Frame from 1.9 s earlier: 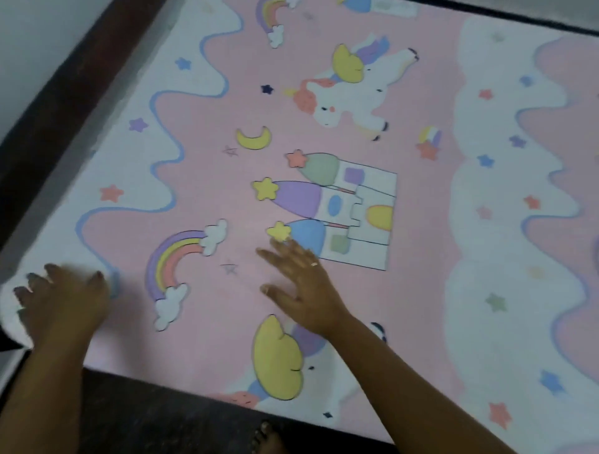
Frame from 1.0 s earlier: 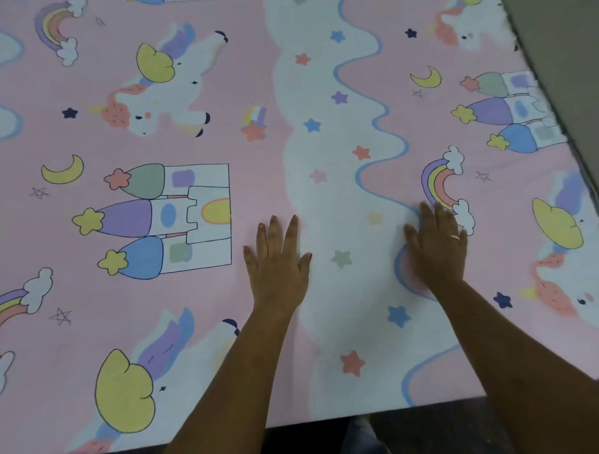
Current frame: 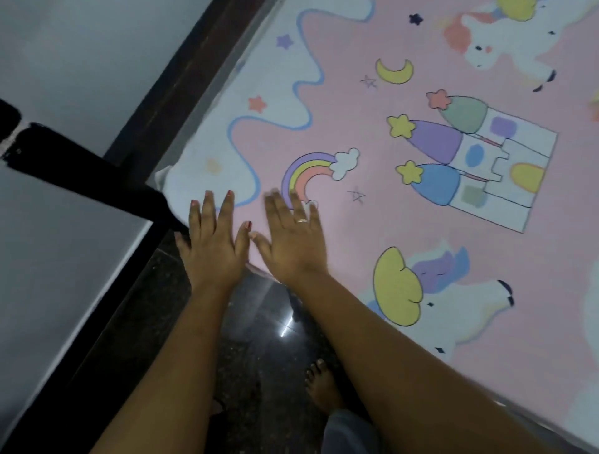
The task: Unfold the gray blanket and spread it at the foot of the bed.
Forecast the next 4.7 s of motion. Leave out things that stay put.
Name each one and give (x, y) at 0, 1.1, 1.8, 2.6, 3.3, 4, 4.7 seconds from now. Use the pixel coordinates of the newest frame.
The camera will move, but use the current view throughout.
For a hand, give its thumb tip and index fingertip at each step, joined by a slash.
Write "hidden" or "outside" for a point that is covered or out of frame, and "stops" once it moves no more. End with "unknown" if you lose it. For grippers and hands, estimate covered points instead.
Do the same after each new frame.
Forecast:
left hand: (244, 225)/(228, 194) (514, 255)/(494, 218) outside outside outside outside outside
right hand: (256, 229)/(268, 194) outside outside outside outside outside outside

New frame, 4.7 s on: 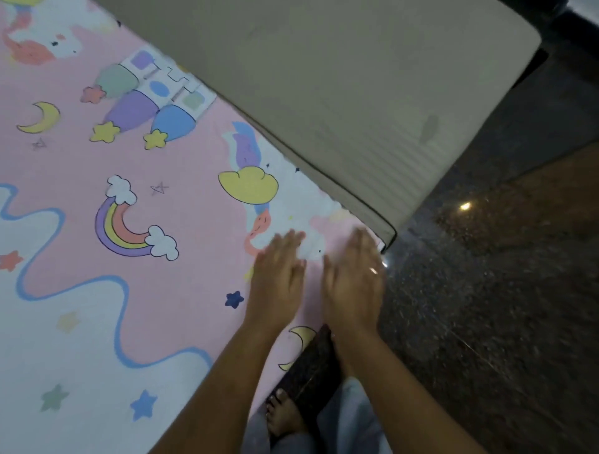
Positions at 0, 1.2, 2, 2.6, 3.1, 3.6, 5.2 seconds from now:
left hand: (301, 259)/(302, 232) (367, 241)/(346, 201) (369, 251)/(345, 212) (358, 247)/(351, 213) (342, 242)/(337, 255) (339, 195)/(340, 184) (214, 408)/(197, 377)
right hand: (329, 254)/(355, 234) (348, 263)/(340, 267) (356, 259)/(358, 264) (392, 259)/(400, 253) (320, 187)/(326, 167) (379, 172)/(383, 157) (246, 422)/(250, 417)

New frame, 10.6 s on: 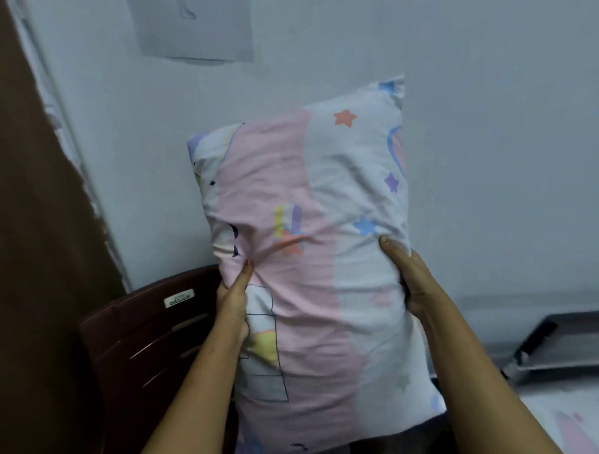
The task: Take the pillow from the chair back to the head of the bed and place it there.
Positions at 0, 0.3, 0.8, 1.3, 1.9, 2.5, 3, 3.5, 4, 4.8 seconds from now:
pink and white patterned pillow: (318, 276) (388, 331) outside outside outside outside outside outside outside outside
left hand: (252, 263)/(248, 262) (323, 261)/(317, 268) outside outside outside outside outside outside outside outside
right hand: (377, 239)/(372, 238) (499, 291)/(457, 297) outside outside outside outside outside outside outside outside

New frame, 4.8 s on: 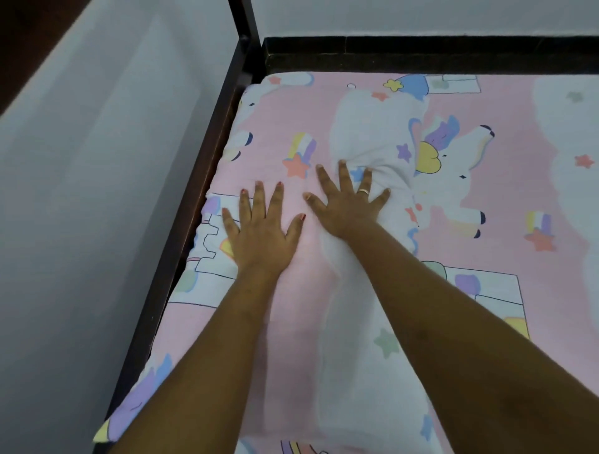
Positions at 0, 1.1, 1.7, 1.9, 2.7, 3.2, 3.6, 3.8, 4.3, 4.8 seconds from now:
left hand: (299, 214)/(277, 183) outside/(311, 379) outside unknown
right hand: (307, 191)/(321, 163) (379, 420)/(368, 417) unknown

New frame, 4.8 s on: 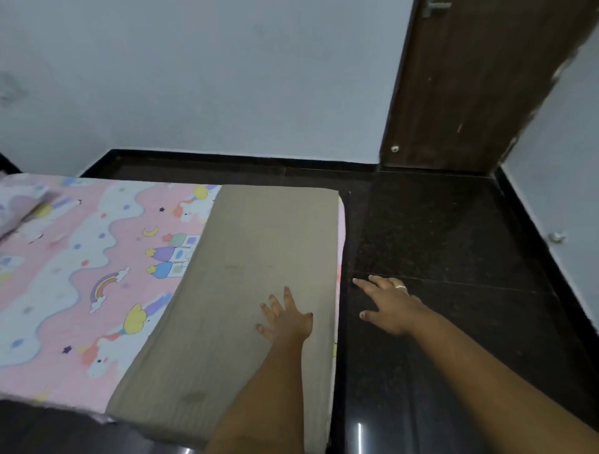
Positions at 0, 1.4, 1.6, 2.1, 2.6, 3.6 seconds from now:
left hand: (308, 311)/(282, 287) (260, 318)/(227, 324) (253, 311)/(228, 318) (247, 298)/(231, 307) (231, 265)/(217, 269) (247, 214)/(228, 216)
right hand: (360, 310)/(354, 274) (275, 280)/(254, 273) (257, 289)/(240, 283) (241, 259)/(230, 256) (233, 264)/(224, 268) (226, 212)/(215, 207)

